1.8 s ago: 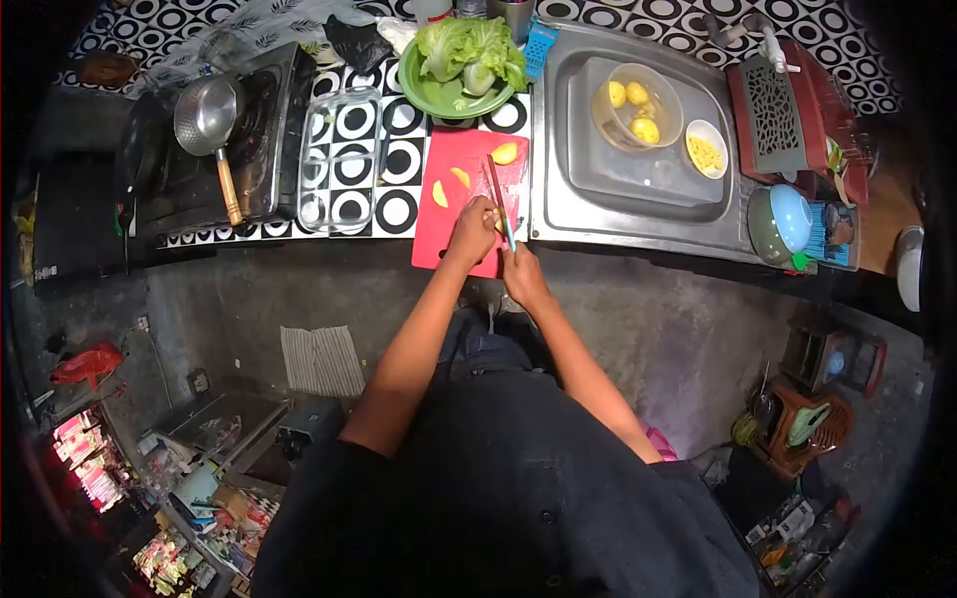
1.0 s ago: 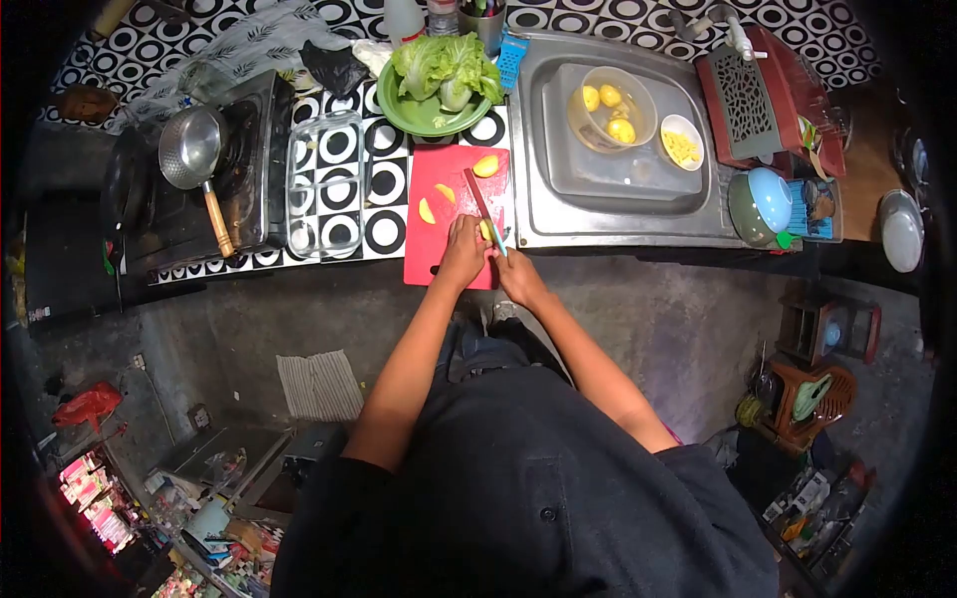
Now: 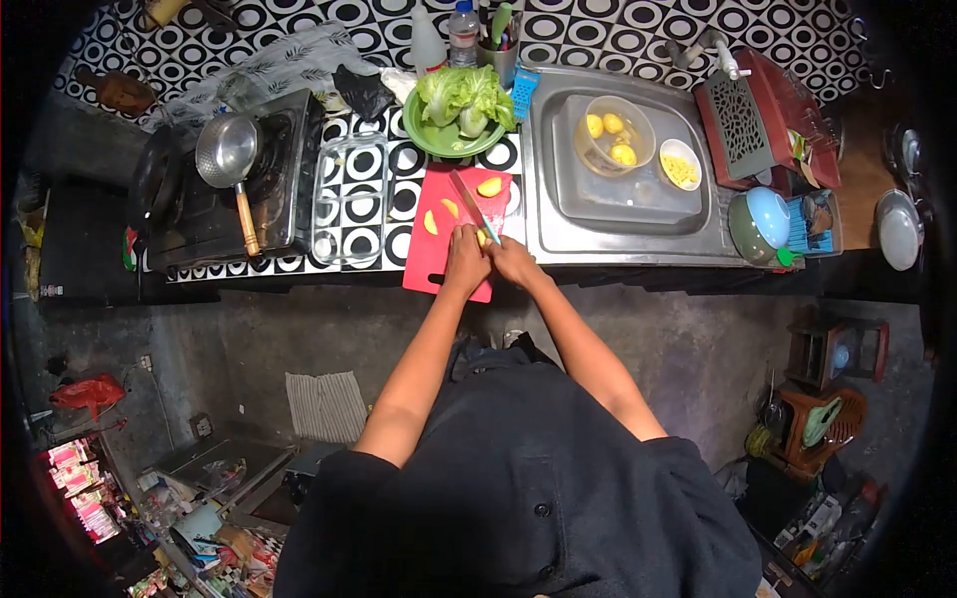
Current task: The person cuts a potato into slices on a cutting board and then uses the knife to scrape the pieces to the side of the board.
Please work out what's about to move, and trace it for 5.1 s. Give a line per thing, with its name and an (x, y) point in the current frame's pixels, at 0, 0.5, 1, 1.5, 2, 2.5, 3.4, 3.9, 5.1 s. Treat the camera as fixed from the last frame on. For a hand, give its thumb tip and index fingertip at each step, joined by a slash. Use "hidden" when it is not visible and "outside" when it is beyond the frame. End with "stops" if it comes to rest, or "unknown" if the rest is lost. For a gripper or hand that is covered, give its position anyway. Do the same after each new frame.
kitchen knife with light blue handle: (476, 211) (493, 225) (492, 274) (496, 238) (512, 238) (518, 206) (493, 241) (490, 250) (535, 243)
yellow potato wedge: (480, 236) (470, 228) (415, 232) (403, 246) (433, 238) (443, 241) (445, 228) (449, 231) hidden
yellow potato wedge: hidden (476, 225) (476, 225) (476, 225) (476, 225) (479, 208) (467, 195) stops
left hand: (485, 248)/(476, 231) (472, 237)/(464, 221) (409, 234)/(413, 231) (398, 245)/(406, 246) (431, 248)/(429, 241) (442, 252)/(436, 245) (453, 242)/(441, 228) (449, 242)/(451, 224) (487, 197)/(483, 179)
right hand: (485, 239)/(492, 249) (503, 258)/(511, 264) (522, 303)/(535, 304) (530, 253)/(541, 254) (556, 253)/(557, 251) (558, 201)/(569, 197) (525, 271)/(527, 280) (507, 286)/(500, 292) (561, 280)/(559, 279)

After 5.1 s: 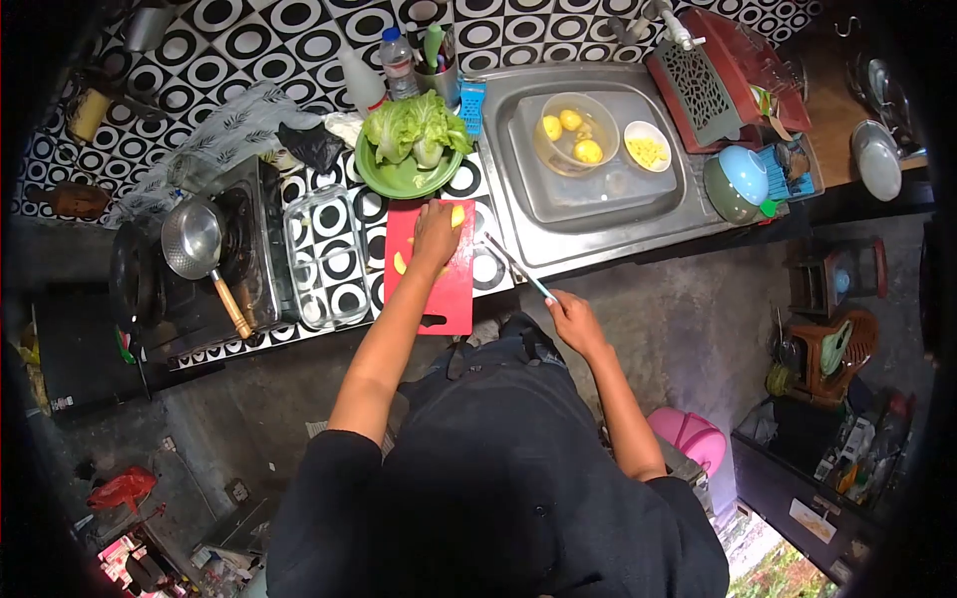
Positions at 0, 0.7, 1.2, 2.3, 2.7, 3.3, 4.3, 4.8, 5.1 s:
kitchen knife with light blue handle: (517, 266) (458, 301) (433, 270) (434, 254) (450, 280) (469, 277) (471, 270) stops
peeled potato half: (456, 215) (366, 251) (361, 317) (394, 286) (404, 264) (415, 266) (425, 267) stops
yellow potato wedge: hidden (435, 273) (427, 260) (436, 238) stops
yellow potato wedge: (399, 263) (399, 263) (392, 248) (392, 226) stops
left hand: (459, 226)/(451, 208) (372, 254)/(365, 249) (366, 321)/(361, 316) (397, 289)/(394, 282) (409, 268)/(404, 262) (419, 270)/(407, 261) (428, 277)/(418, 263) (434, 281)/(422, 251) (436, 272)/(413, 247)
right hand: (551, 298)/(549, 295) (509, 310)/(500, 296) (477, 285)/(470, 268) (471, 275)/(467, 263) (482, 304)/(477, 289) (506, 303)/(501, 292) (507, 292)/(500, 279) stops

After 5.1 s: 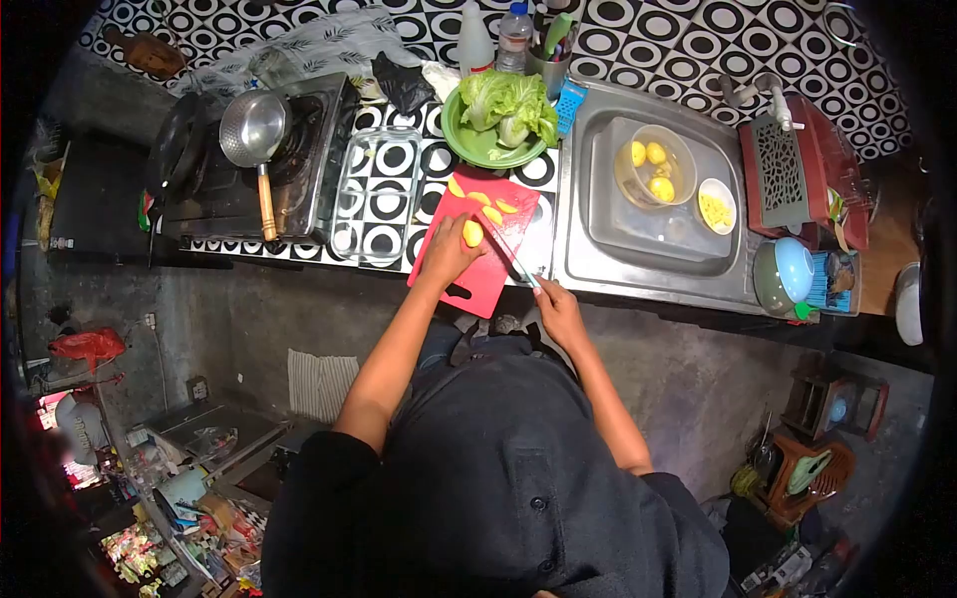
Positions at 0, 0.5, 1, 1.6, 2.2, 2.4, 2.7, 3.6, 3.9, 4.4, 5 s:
kitchen knife with light blue handle: (510, 254) (501, 247) (487, 258) (483, 249) (485, 248) (484, 248) (486, 250) (486, 250) (484, 246) (484, 251) (488, 254)
right hand: (537, 290)/(534, 278) (528, 287)/(527, 275) (506, 292)/(506, 269) (505, 290)/(505, 265) (510, 291)/(505, 261) (511, 291)/(506, 263) (512, 292)/(507, 266) (512, 290)/(506, 263) (510, 286)/(506, 259) (507, 289)/(505, 261) (506, 296)/(507, 276)

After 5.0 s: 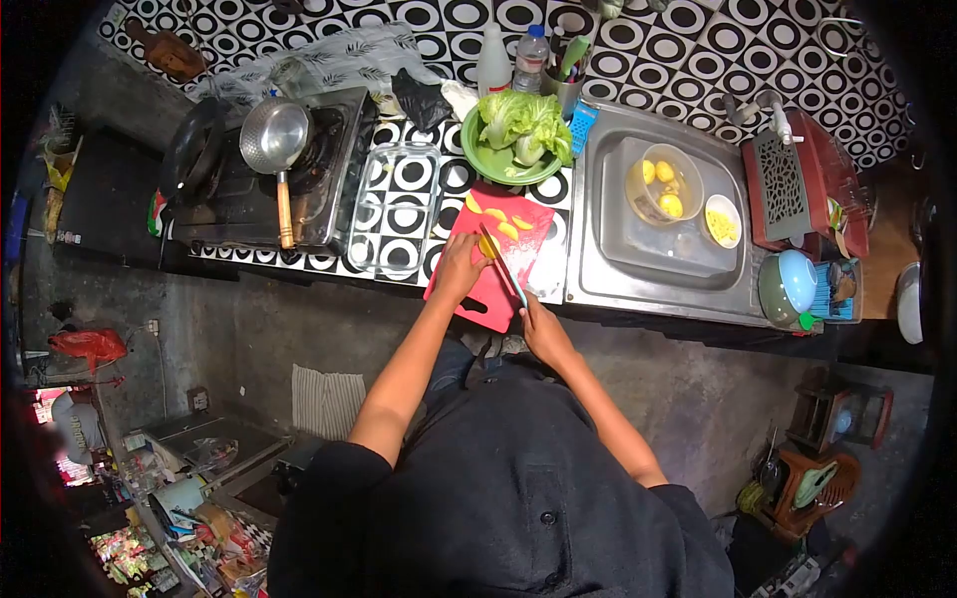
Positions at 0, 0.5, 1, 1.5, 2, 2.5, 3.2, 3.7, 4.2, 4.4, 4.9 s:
left hand: (492, 261)/(479, 240) (481, 242)/(477, 239) (484, 241)/(482, 242) (486, 240)/(485, 241) (484, 245)/(485, 242) (487, 249)/(484, 240) (486, 244)/(485, 242) (486, 243)/(485, 243) (484, 243)/(484, 243) (486, 244)/(484, 241) (495, 245)/(489, 236)

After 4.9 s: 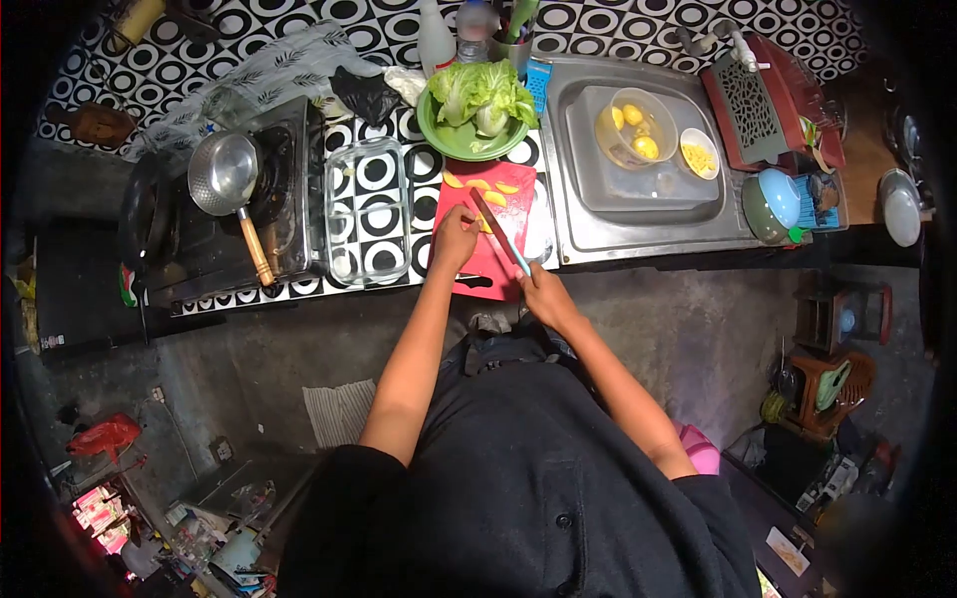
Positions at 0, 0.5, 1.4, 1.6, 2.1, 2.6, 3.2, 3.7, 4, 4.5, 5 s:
kitchen knife with light blue handle: (499, 232) (520, 230) (512, 245) (507, 247) (501, 249) (498, 248) (497, 245) (497, 247) (496, 243) stops
left hand: (479, 224)/(470, 217) (486, 221)/(479, 209) (490, 239)/(488, 219) stops

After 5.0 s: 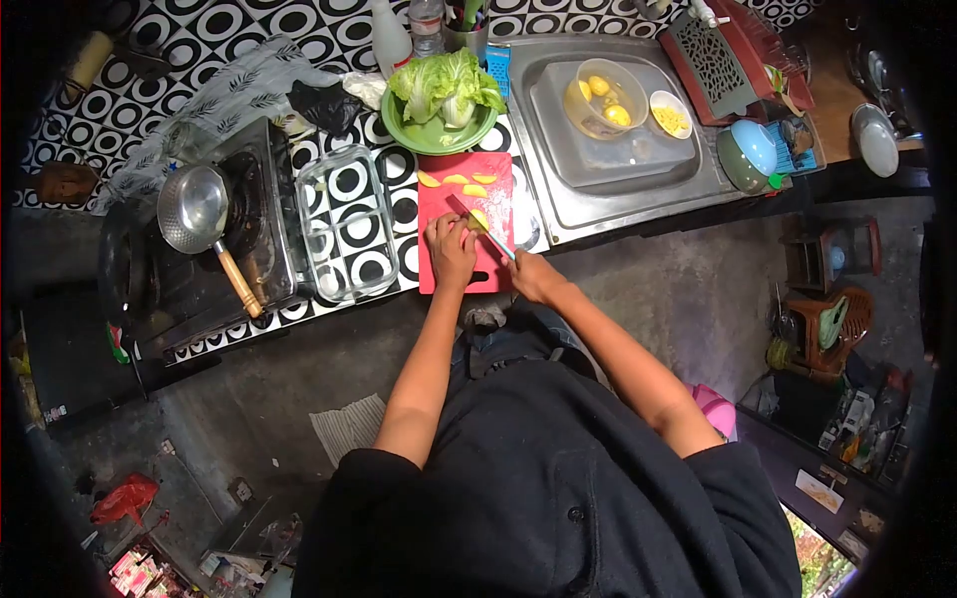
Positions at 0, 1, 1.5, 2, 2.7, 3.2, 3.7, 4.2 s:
kitchen knife with light blue handle: (481, 229) (477, 224) (495, 229) (500, 229) (516, 229) (512, 230) (505, 229) (502, 239)
right hand: (501, 260)/(515, 265) (495, 256)/(509, 259) (521, 259)/(529, 261) (534, 257)/(536, 259) (554, 254)/(549, 255) (548, 256)/(538, 254) (541, 264)/(531, 257) (525, 281)/(520, 269)

